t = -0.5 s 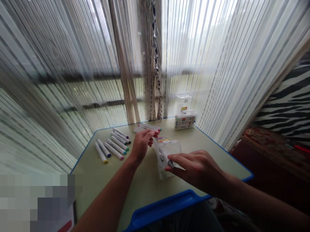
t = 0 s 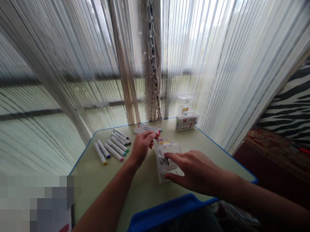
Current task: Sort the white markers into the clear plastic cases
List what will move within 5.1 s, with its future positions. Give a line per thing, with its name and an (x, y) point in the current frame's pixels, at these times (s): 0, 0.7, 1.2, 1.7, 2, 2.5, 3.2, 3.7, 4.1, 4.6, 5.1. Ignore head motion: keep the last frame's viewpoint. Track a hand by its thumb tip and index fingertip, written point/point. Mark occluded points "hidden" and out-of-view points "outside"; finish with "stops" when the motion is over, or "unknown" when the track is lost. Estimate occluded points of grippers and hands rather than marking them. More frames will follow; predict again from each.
white marker with green caps: hidden hidden (143, 134) (141, 134) (154, 125) (161, 129) (160, 134) (161, 137) (159, 134) (158, 135) (160, 137)
left hand: (156, 134)/(160, 136) (149, 134)/(152, 136) (142, 141)/(145, 138) (142, 141)/(145, 140) (140, 132)/(141, 131) (150, 128)/(151, 130) (151, 137)/(150, 136) (154, 140)/(153, 139) (145, 137)/(149, 135) (144, 137)/(149, 135) (155, 140)/(154, 139)
right hand: (168, 176)/(166, 159) (178, 151)/(177, 147) (151, 138)/(153, 137) (151, 137)/(152, 138) (165, 123)/(164, 127) (173, 128)/(169, 130) (171, 133)/(166, 132) (170, 135)/(169, 134) (172, 129)/(167, 130) (173, 128)/(167, 129) (170, 136)/(168, 133)

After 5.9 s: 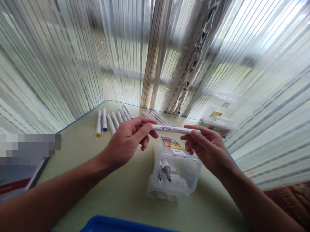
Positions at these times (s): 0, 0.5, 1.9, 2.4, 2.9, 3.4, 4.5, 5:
white marker with green caps: (173, 130) (171, 133) (172, 132) (172, 130) (172, 135) (171, 133) (172, 136) (172, 129)
left hand: (155, 126)/(158, 125) (160, 135)/(159, 132) (156, 126)/(158, 127) (152, 122)/(157, 125) (161, 134)/(160, 133) (159, 131)/(160, 132) (161, 135)/(159, 135) (151, 126)/(157, 126)
right hand: (192, 132)/(185, 128) (186, 137)/(183, 133) (192, 131)/(185, 129) (197, 127)/(185, 128) (187, 137)/(185, 134) (188, 135)/(184, 131) (186, 137)/(186, 134) (194, 130)/(185, 127)

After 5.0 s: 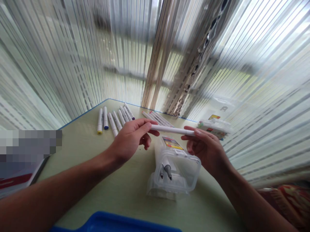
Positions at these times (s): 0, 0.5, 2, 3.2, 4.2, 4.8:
left hand: (153, 126)/(158, 126) (158, 127)/(159, 129) (162, 132)/(160, 134) (159, 128)/(160, 131) (155, 125)/(158, 126) (162, 134)/(159, 135)
right hand: (194, 131)/(186, 128) (193, 132)/(187, 129) (188, 136)/(186, 134) (191, 133)/(186, 130) (194, 132)/(186, 128) (187, 137)/(186, 135)

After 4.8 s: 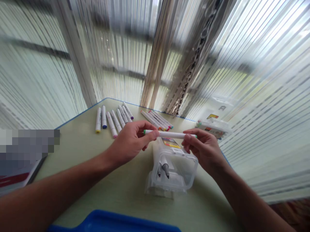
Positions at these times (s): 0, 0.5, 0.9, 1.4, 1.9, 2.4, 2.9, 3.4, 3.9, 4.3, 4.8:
left hand: (160, 133)/(157, 134) (160, 131)/(158, 132) (152, 124)/(157, 126) (152, 122)/(156, 126) (159, 131)/(158, 130) (158, 129)/(158, 132) (155, 124)/(159, 129) (161, 134)/(159, 135) (152, 123)/(158, 127) (160, 132)/(160, 131) (159, 132)/(159, 131)
right hand: (185, 137)/(184, 134) (187, 135)/(184, 132) (192, 132)/(184, 128) (194, 131)/(186, 128) (188, 134)/(186, 132) (190, 132)/(185, 132) (192, 130)/(185, 130) (185, 136)/(184, 135) (192, 130)/(183, 128) (186, 136)/(183, 131) (187, 135)/(184, 135)

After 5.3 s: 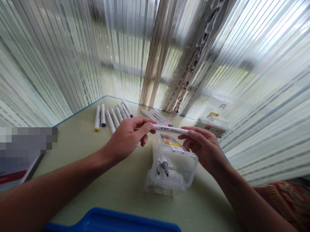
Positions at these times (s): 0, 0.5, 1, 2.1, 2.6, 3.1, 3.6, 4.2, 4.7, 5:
left hand: (155, 125)/(158, 126) (158, 129)/(158, 129) (150, 124)/(156, 122) (156, 125)/(156, 123) (159, 128)/(159, 124) (166, 142)/(168, 130) (167, 142)/(170, 132) (157, 129)/(155, 126) (158, 131)/(154, 128) (156, 127)/(152, 122)
right hand: (188, 132)/(182, 129) (185, 133)/(182, 131) (189, 130)/(181, 126) (184, 134)/(181, 129) (186, 133)/(183, 129) (184, 134)/(180, 130) (184, 134)/(180, 130) (187, 132)/(187, 129) (186, 140)/(184, 132) (189, 135)/(186, 130)

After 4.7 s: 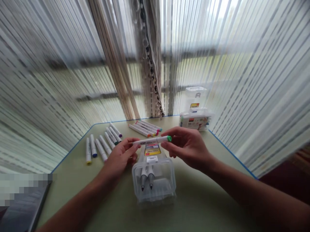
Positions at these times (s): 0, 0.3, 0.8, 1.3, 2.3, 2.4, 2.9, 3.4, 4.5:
left hand: (142, 144)/(140, 142) (137, 142)/(135, 138) (137, 155)/(137, 147) (136, 145)/(137, 144) (137, 143)/(137, 142) (137, 143)/(137, 142) (135, 141)/(136, 144) (134, 145)/(136, 146) (135, 145)/(139, 145)
right hand: (162, 147)/(161, 139) (165, 141)/(164, 136) (164, 141)/(164, 138) (168, 137)/(167, 135) (168, 136)/(166, 134) (168, 136)/(166, 135) (166, 140)/(163, 136) (165, 139)/(163, 139) (165, 140)/(165, 137)

